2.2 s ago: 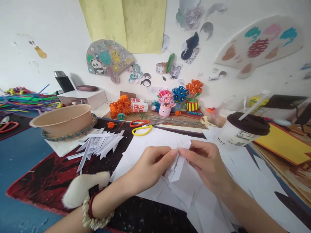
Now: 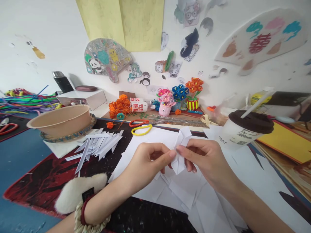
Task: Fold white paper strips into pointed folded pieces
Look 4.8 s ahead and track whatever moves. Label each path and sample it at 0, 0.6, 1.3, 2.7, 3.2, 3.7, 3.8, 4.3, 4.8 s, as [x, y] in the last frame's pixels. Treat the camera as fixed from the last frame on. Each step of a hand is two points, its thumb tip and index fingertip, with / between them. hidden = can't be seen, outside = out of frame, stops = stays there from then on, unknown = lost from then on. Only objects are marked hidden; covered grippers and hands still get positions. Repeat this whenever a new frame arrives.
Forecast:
folded white paper strip: [180, 150] [175, 162] [175, 164] [179, 152] [179, 152] [184, 155] [184, 155] [180, 153] [185, 151]
left hand: [180, 152]/[173, 166] [179, 150]/[169, 158] [172, 147]/[168, 158] [178, 153]/[173, 167] [174, 154]/[170, 167] [179, 153]/[174, 171] [180, 155]/[177, 170] [177, 157]/[171, 171] [186, 160]/[179, 169]
right hand: [177, 149]/[182, 162] [171, 160]/[179, 171] [170, 165]/[181, 178] [177, 147]/[185, 164] [177, 148]/[181, 164] [179, 146]/[177, 153] [180, 145]/[179, 154] [174, 149]/[179, 160] [178, 145]/[180, 156]

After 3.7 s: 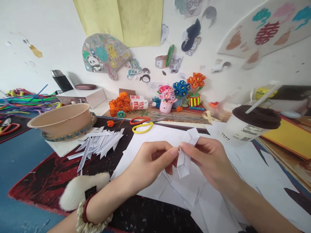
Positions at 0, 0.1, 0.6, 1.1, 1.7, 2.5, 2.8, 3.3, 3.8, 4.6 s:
folded white paper strip: [186, 153] [186, 153] [182, 150] [187, 148] [187, 148] [185, 150] [184, 152] [172, 152] [169, 157] [169, 166]
left hand: [181, 151]/[177, 169] [182, 153]/[179, 168] [179, 155]/[173, 169] [188, 158]/[182, 167] [180, 157]/[174, 168] [178, 156]/[172, 166] [175, 156]/[169, 165] [169, 160]/[165, 166] [163, 158]/[165, 159] [158, 164]/[157, 172]
right hand: [181, 143]/[179, 151] [181, 143]/[181, 152] [176, 147]/[181, 158] [180, 142]/[182, 154] [178, 144]/[182, 153] [178, 141]/[176, 155] [180, 138]/[176, 148] [175, 146]/[175, 147] [173, 157]/[171, 155] [182, 167]/[177, 174]

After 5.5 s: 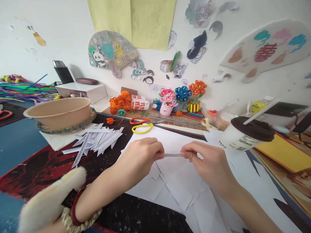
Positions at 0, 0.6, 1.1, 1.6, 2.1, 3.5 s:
left hand: [159, 154]/[161, 158] [165, 154]/[164, 157] [166, 153]/[164, 157] [171, 160]/[171, 164] [165, 153]/[164, 159] [87, 128]/[99, 121]
right hand: [186, 151]/[184, 158] [174, 156]/[175, 164] [180, 153]/[178, 160] [175, 159]/[173, 169] [179, 151]/[176, 159] [200, 152]/[200, 153]

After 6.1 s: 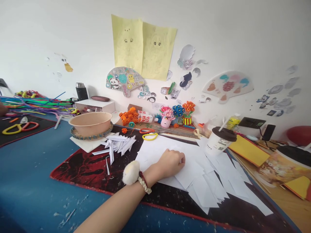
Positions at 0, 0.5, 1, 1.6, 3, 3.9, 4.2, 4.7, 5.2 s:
small white paper sheet: hidden hidden hidden hidden [182, 156] [175, 148] [176, 142] [178, 139] [180, 138]
left hand: [182, 163]/[183, 165] [182, 163]/[183, 166] [190, 170]/[182, 162] [186, 172]/[185, 163] [190, 174]/[186, 165] [174, 137]/[173, 142] [173, 141]/[173, 141] [173, 139]/[178, 135] [173, 140]/[182, 139]

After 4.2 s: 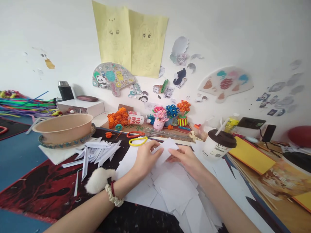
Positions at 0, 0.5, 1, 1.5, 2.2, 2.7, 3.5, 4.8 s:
small white paper sheet: [165, 151] [167, 148] [169, 146] [171, 147] [170, 156] [169, 155] [172, 160] [163, 156]
left hand: [162, 149]/[163, 149] [161, 148]/[167, 142] [161, 149]/[172, 147] [166, 150]/[172, 149] [176, 155]/[176, 155] [172, 154]/[170, 162] [175, 156]/[171, 163] [169, 148]/[164, 152]
right hand: [169, 149]/[164, 149] [169, 147]/[164, 148] [172, 146]/[167, 145] [175, 142]/[171, 141] [174, 142]/[170, 139] [172, 144]/[172, 150] [171, 145]/[171, 153] [168, 154]/[168, 157]

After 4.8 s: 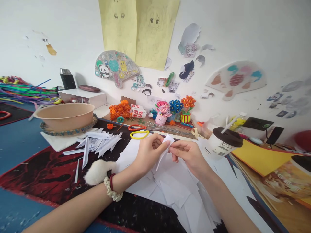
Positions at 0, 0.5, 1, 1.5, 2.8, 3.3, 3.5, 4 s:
small white paper sheet: [164, 150] [164, 151] [165, 151] [167, 151] [168, 155] [169, 156] [169, 155] [172, 159]
left hand: [171, 142]/[165, 146] [168, 140]/[166, 147] [168, 140]/[166, 148] [172, 143]/[170, 150] [176, 145]/[165, 153] [177, 145]/[163, 154] [177, 146]/[164, 155] [171, 140]/[169, 145]
right hand: [170, 148]/[170, 151] [169, 149]/[169, 151] [170, 147]/[169, 151] [173, 143]/[173, 147] [175, 143]/[175, 155] [175, 143]/[177, 158] [175, 143]/[177, 158] [177, 143]/[181, 159]

